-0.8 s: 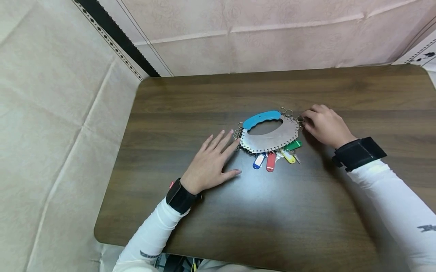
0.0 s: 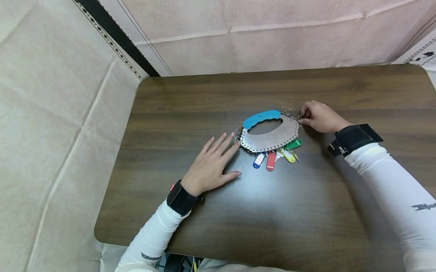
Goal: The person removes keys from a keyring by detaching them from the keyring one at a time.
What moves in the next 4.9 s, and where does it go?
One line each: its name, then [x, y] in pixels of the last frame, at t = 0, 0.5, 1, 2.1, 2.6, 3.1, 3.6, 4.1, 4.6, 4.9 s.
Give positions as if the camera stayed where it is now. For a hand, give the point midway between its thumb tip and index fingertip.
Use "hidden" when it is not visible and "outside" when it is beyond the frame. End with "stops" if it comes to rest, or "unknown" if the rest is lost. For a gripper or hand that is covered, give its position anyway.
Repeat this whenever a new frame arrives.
right hand: [300, 119] [302, 120] [301, 115] [297, 95] [288, 99] [287, 100] [293, 98] [291, 105] [287, 113] [284, 115]

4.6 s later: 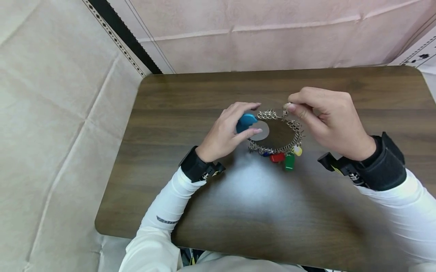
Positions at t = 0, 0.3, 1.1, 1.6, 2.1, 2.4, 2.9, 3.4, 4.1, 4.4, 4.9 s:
metal key organizer with blue handle and tagged keys: [274, 134] [272, 136] [266, 136] [264, 138] [261, 137] [261, 138] [256, 134] [255, 134] [255, 134] [254, 134] [251, 133]
left hand: [258, 118] [256, 127] [247, 131] [245, 129] [241, 128] [240, 128] [232, 123] [230, 123] stops
right hand: [286, 107] [283, 109] [294, 104] [291, 112] [289, 118] [280, 125] [280, 135] [277, 145] [282, 148] [283, 148] [287, 150]

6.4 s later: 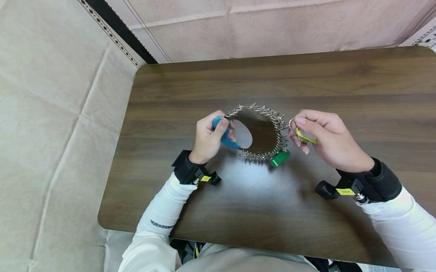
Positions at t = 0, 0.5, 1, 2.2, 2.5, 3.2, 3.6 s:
metal key organizer with blue handle and tagged keys: [256, 134] [263, 139] [270, 142] [271, 148] [266, 151] [262, 153] [262, 151]
left hand: [228, 125] [233, 135] [238, 143] [268, 129] [274, 129] stops
right hand: [293, 129] [292, 125] [290, 126] [285, 128] [280, 129] stops

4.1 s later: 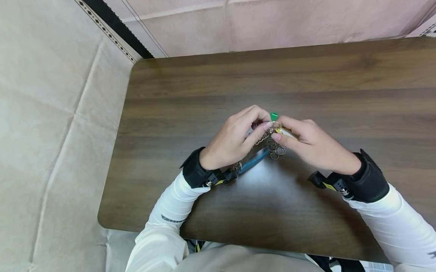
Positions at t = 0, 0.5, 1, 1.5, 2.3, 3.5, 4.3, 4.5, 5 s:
right hand: [271, 136] [273, 133] [276, 127] [270, 132] [274, 126] [275, 128] [275, 125] [274, 125] [278, 128]

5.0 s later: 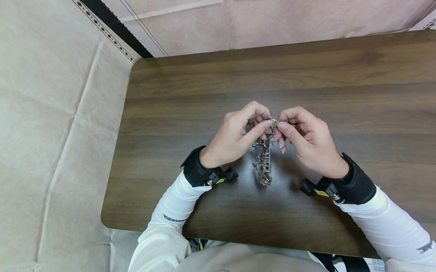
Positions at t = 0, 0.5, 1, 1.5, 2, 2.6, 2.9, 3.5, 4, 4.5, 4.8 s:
metal key organizer with blue handle and tagged keys: [265, 153] [263, 151] [261, 151] [260, 149] [260, 146] [258, 149] [257, 151] [255, 153] [257, 156] [260, 156] [260, 153]
left hand: [269, 123] [268, 122] [267, 121] [267, 120] [267, 120] [268, 122] [268, 125] [268, 132] [273, 134] [273, 131] [274, 122]
right hand: [277, 126] [274, 128] [274, 128] [276, 130] [280, 127] [284, 124] [283, 125] [283, 125] [282, 129] [283, 120] [291, 119]

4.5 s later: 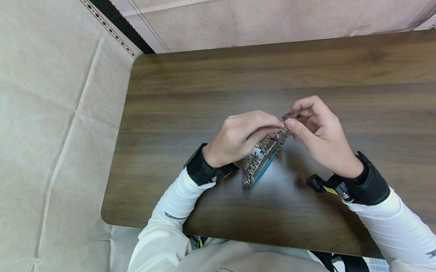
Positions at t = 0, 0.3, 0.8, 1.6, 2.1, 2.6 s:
metal key organizer with blue handle and tagged keys: [264, 154] [264, 151] [263, 149] [268, 149] stops
left hand: [277, 128] [278, 119] [277, 121] [277, 117] [277, 120] [279, 124]
right hand: [287, 117] [296, 117] [279, 125] [284, 123] [289, 122] [287, 124]

